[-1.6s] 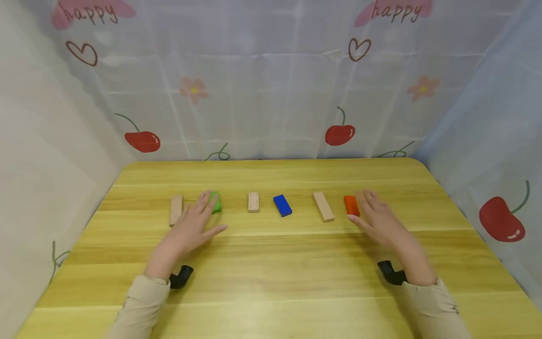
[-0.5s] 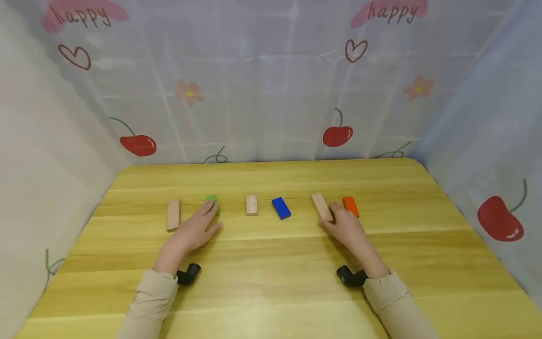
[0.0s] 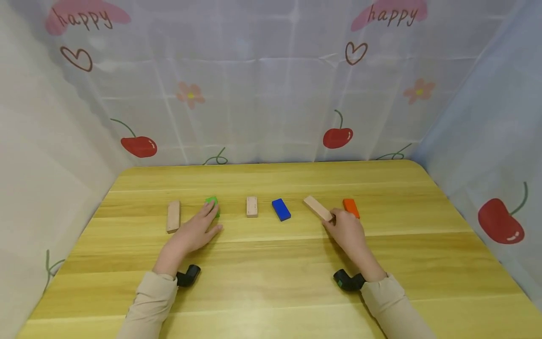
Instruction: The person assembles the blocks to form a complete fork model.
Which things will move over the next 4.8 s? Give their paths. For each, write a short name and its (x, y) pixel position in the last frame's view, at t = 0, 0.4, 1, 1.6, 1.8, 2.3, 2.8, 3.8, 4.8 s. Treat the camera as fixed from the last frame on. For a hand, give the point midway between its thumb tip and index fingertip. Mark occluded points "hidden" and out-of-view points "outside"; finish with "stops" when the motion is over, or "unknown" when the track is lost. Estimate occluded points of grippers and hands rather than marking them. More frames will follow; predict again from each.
long plain wooden block: (318, 209) (320, 205) (324, 207) (303, 229) (294, 237) (280, 253) (277, 255) stops
right hand: (328, 220) (331, 211) (337, 198) (310, 213) (299, 220) (279, 235) (275, 243) (273, 244) (278, 260)

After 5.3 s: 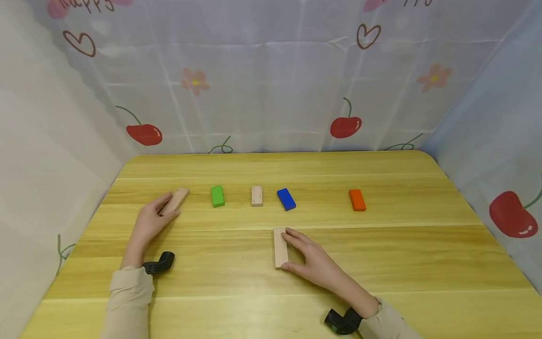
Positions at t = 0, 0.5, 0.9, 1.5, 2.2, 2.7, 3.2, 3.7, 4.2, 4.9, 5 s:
long plain wooden block: (174, 202) (171, 203) (171, 203) (184, 191) (247, 200) (273, 212) (277, 217) (278, 220) stops
left hand: (178, 201) (168, 206) (167, 205) (179, 194) (242, 202) (269, 212) (274, 217) (274, 222) (276, 225) (273, 220) (269, 210)

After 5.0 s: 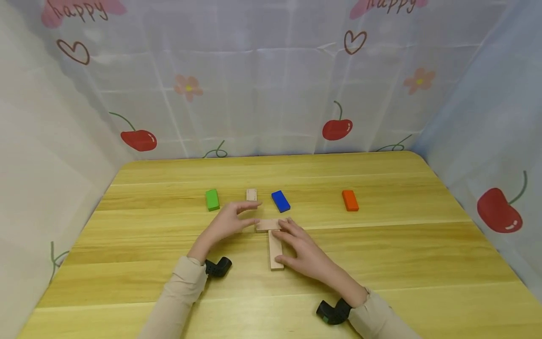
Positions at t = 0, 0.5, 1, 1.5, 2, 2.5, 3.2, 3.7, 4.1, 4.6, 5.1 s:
short plain wooden block: (252, 198) (252, 198) (252, 198) (252, 198) (254, 208) (265, 258) (274, 287) (276, 285) stops
left hand: (263, 212) (253, 194) (253, 196) (254, 197) (256, 209) (268, 258) (277, 286) (278, 282) (276, 279) (277, 281) (277, 248)

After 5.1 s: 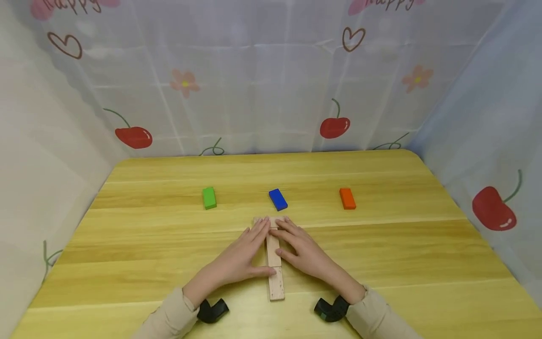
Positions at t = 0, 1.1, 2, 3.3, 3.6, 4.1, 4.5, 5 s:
blue block: (278, 200) (278, 200) (288, 202) (288, 207) stops
orange block: (347, 198) (347, 198) (347, 198) (347, 198) (347, 198) (346, 198) (346, 197) (328, 186)
right hand: (274, 241) (281, 198) (290, 201) (318, 193) (343, 191) (348, 198) (348, 195) (331, 184)

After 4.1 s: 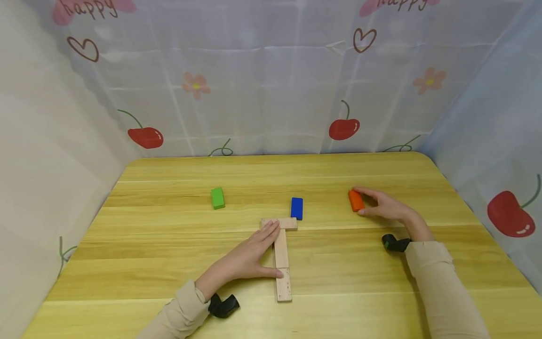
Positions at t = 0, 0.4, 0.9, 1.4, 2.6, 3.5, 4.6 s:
orange block: (357, 200) (356, 198) (338, 187) (295, 191) (277, 207) stops
right hand: (358, 200) (357, 197) (340, 186) (297, 191) (279, 204) (289, 229) unknown

